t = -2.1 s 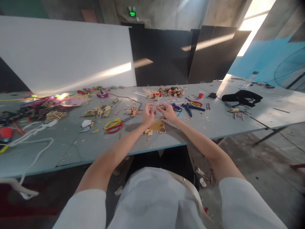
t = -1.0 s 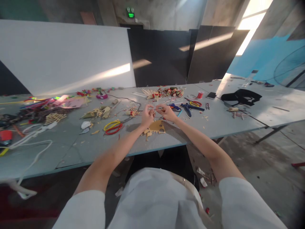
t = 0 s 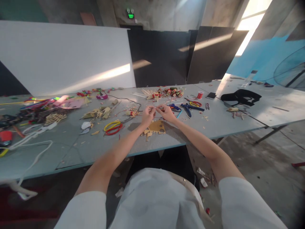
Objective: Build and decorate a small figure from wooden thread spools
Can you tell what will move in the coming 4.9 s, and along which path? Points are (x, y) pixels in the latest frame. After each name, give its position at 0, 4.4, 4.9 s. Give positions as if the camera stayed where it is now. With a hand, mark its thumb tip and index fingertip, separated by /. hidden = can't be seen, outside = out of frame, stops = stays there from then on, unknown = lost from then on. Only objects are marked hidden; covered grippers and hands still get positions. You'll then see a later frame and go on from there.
right hand: (155, 109)/(157, 110) (156, 106)/(157, 108) (160, 103)/(161, 105)

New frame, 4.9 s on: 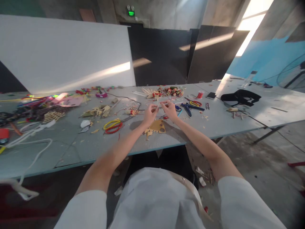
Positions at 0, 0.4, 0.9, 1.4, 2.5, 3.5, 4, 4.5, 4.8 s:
right hand: (160, 103)/(161, 105) (160, 103)/(161, 105) (159, 103)/(159, 104) (158, 104)/(159, 106) (157, 104)/(159, 111) (160, 102)/(160, 104) (158, 104)/(158, 106) stops

